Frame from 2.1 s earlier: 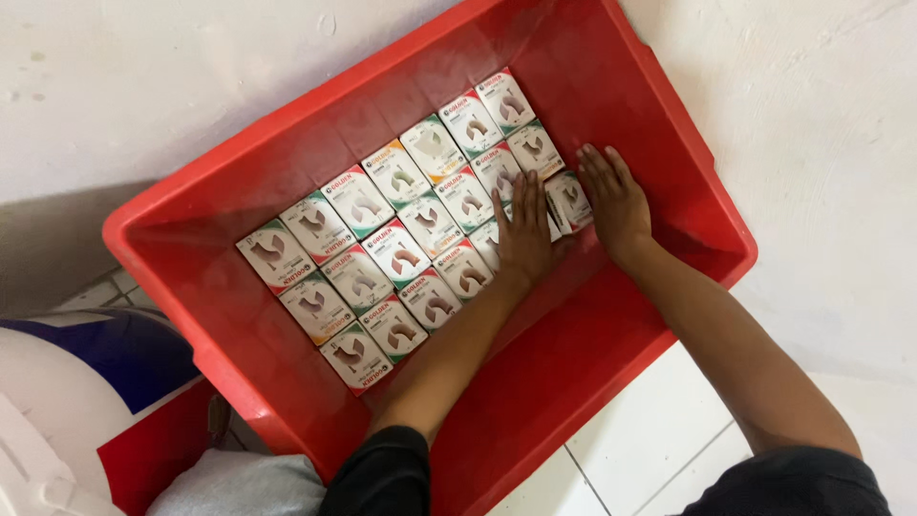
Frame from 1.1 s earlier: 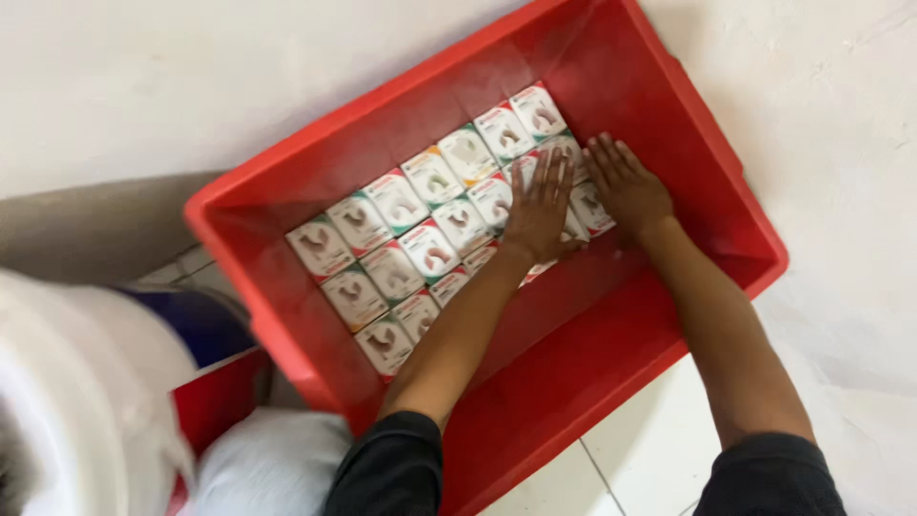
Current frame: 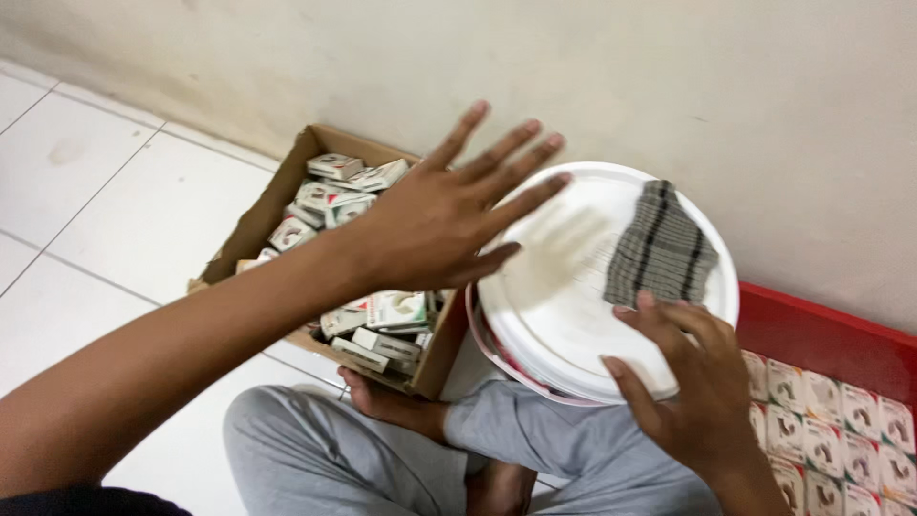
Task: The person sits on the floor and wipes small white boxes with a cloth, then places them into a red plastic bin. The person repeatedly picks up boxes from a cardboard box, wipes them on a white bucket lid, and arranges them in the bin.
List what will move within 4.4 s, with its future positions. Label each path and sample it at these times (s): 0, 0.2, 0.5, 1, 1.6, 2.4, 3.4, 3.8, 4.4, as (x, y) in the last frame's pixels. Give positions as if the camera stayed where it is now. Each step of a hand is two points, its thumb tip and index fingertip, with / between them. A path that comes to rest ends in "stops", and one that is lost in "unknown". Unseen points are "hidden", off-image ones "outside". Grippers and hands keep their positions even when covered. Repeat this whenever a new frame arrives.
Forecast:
small white cable clip box: (351, 211) (351, 211) (351, 211) (351, 211) (289, 226) (322, 188) (577, 268) (566, 271) (553, 275)
grey checked cloth: (661, 251) (661, 251) (661, 251) (661, 251) (661, 251) (661, 251) (644, 223) (621, 228) (607, 239)
left hand: (524, 253)/(573, 178) (338, 214)/(349, 140) (293, 244)/(311, 180) (290, 259)/(277, 202) (297, 256)/(274, 216) (326, 241)/(289, 126) (583, 321)/(592, 210) (585, 315)/(585, 212) (564, 299)/(578, 206)
right hand: (612, 358)/(644, 304) (422, 347)/(418, 297) (335, 261)/(340, 199) (301, 239)/(306, 207) (296, 255)/(293, 185) (322, 237)/(326, 136) (618, 265)/(615, 239) (579, 285)/(571, 249) (572, 305)/(567, 285)

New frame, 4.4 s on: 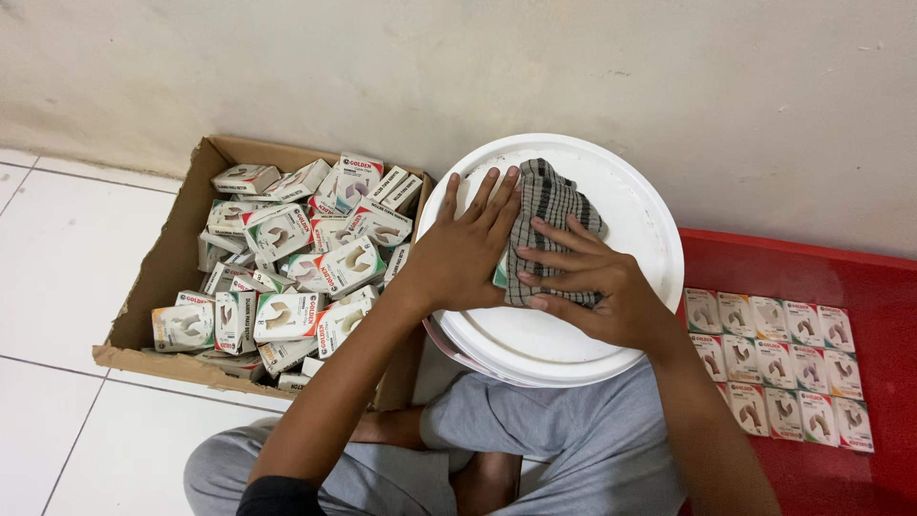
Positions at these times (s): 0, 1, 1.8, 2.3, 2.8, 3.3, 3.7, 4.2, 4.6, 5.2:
small white cable clip box: (506, 268) (503, 268) (527, 256) (519, 256) (524, 243) (538, 232) (530, 268) (525, 260) (519, 262) (528, 261)
grey checked cloth: (553, 229) (550, 227) (598, 218) (621, 212) (621, 212) (621, 212) (621, 212) (616, 211) (565, 216) (578, 207)
left hand: (521, 294)/(519, 191) (515, 293)/(517, 191) (545, 307)/(521, 199) (525, 311)/(505, 184) (516, 303)/(511, 163) (507, 256)/(527, 167) (492, 266)/(538, 252) (528, 320)/(534, 202) (541, 311)/(523, 194) (543, 310)/(519, 189)
right hand: (529, 305)/(521, 284) (529, 300)/(511, 282) (576, 275)/(561, 257) (529, 310)/(543, 196) (537, 298)/(556, 181) (565, 260)/(576, 188) (560, 278)/(539, 260) (597, 268)/(589, 241) (534, 280)/(515, 240) (528, 285)/(527, 222)

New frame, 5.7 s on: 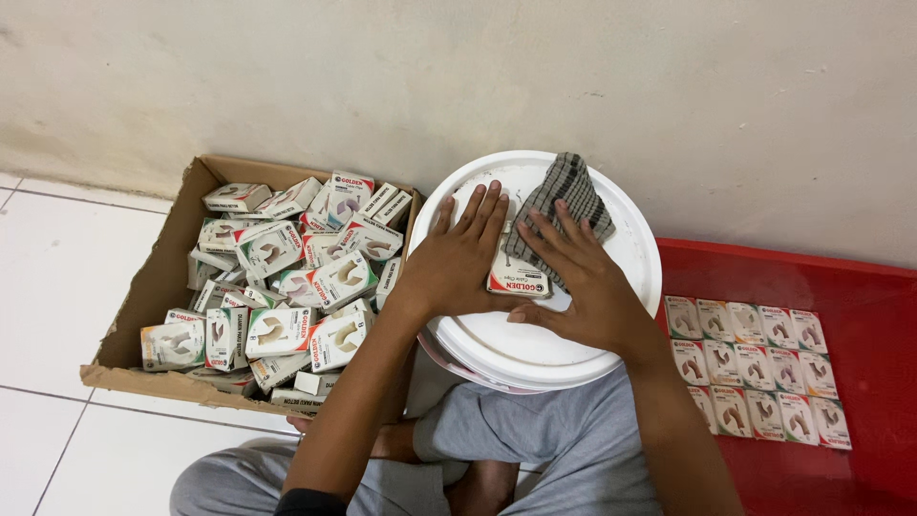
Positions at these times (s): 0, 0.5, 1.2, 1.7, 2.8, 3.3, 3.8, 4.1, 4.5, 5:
small white cable clip box: (517, 267) (516, 266) (509, 275) (512, 273) (514, 274) (516, 271) (516, 266) (494, 279) (508, 281) (513, 271)
grey checked cloth: (563, 212) (564, 213) (548, 222) (555, 217) (555, 217) (562, 215) (570, 212) (542, 229) (550, 222) (558, 217)
right hand: (506, 319)/(515, 227) (508, 318)/(519, 227) (506, 346)/(500, 256) (507, 353)/(509, 249) (507, 349)/(506, 248) (505, 342)/(510, 234) (506, 319)/(516, 226) (505, 340)/(497, 265) (508, 347)/(502, 254) (508, 338)/(508, 242)

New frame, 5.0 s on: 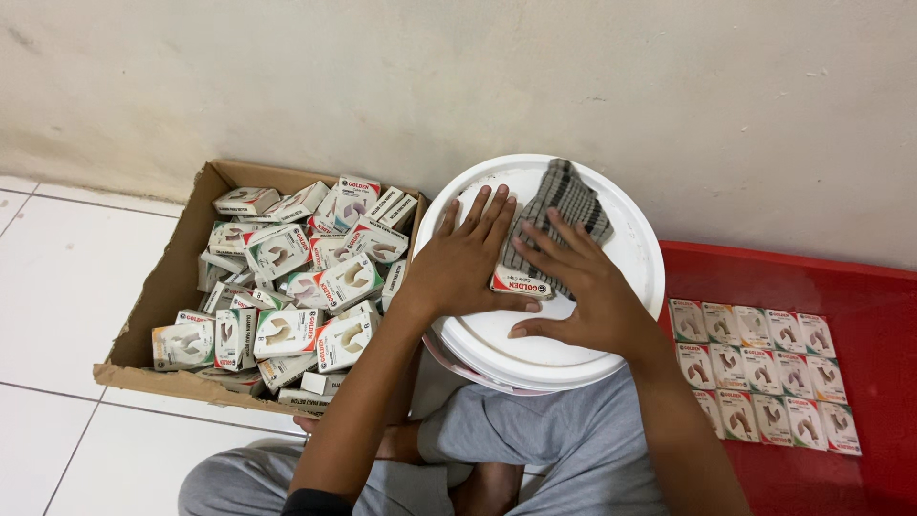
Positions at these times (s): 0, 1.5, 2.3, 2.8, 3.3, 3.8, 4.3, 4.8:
small white cable clip box: (517, 274) (521, 268) (497, 282) (517, 278) stops
grey checked cloth: (560, 219) (574, 213) (544, 232) (556, 221) (568, 216) (570, 214) (568, 213) (557, 215)
right hand: (512, 339)/(512, 245) (510, 323)/(526, 227) (510, 355)/(501, 271) (510, 343)/(511, 250) (511, 331)/(516, 235) (510, 333)/(523, 225) (511, 331)/(522, 231) (509, 330)/(515, 238)

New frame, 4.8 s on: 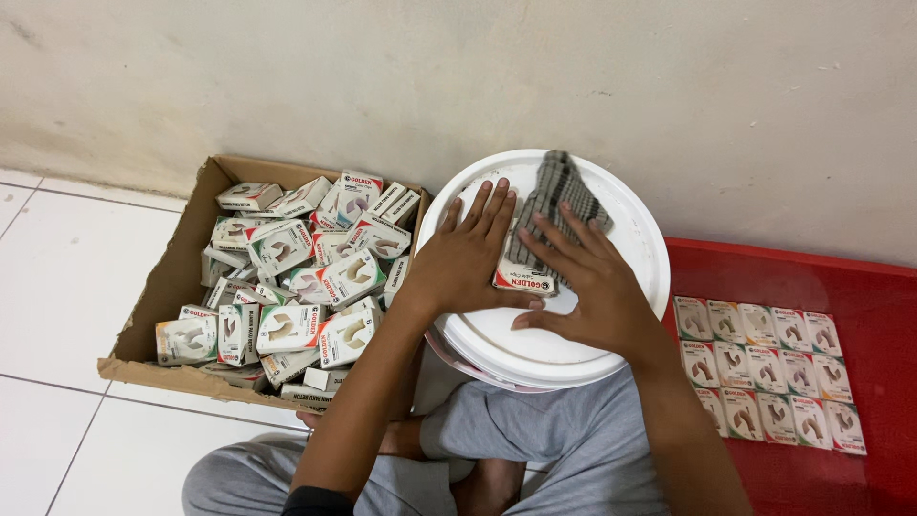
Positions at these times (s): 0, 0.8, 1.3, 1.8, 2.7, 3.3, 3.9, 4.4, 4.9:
small white cable clip box: (521, 269) (522, 272) (523, 268) (523, 268) (500, 278) stops
grey checked cloth: (560, 211) (563, 214) (568, 210) (567, 207) (546, 227) stops
right hand: (511, 326)/(518, 234) (516, 330)/(517, 244) (513, 332)/(519, 231) (513, 327)/(520, 227) (515, 344)/(506, 264) (513, 332)/(509, 256) (516, 332)/(510, 257) (515, 340)/(507, 265) (513, 350)/(508, 269)

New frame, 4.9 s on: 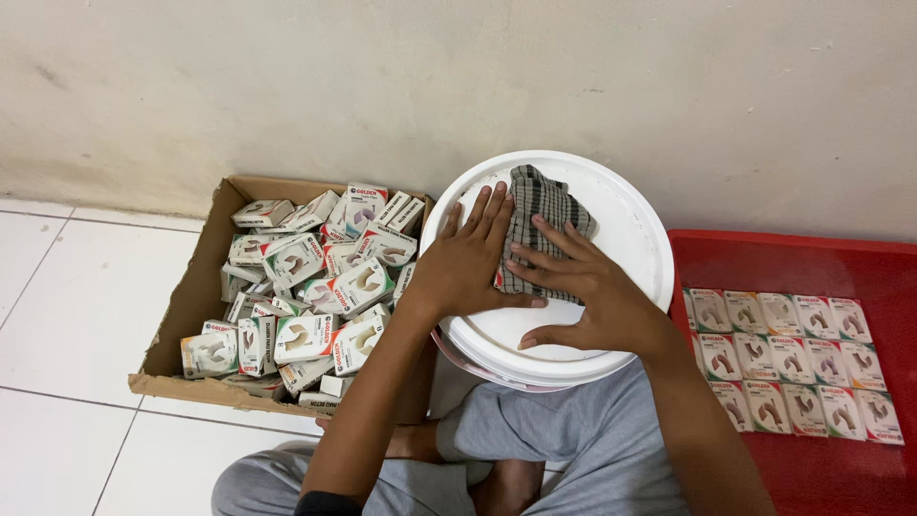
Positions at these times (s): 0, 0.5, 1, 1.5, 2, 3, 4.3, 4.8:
small white cable clip box: (500, 278) (526, 258) (502, 258) (502, 255) (540, 247) (912, 357) (765, 454) (738, 471)
grey checked cloth: (545, 226) (583, 201) (596, 207) stops
left hand: (541, 310)/(512, 202) (540, 308)/(507, 211) (512, 313)/(464, 207) (513, 316)/(466, 218) (559, 305)/(496, 199) (908, 413)/(868, 293) (721, 498)/(729, 420) (641, 410)/(683, 410)
right hand: (516, 349)/(507, 269) (555, 253)/(546, 223) (516, 302)/(519, 235) (502, 295)/(523, 219) (538, 299)/(572, 198) (906, 403)/outside (782, 485)/(793, 433) (760, 505)/(760, 450)

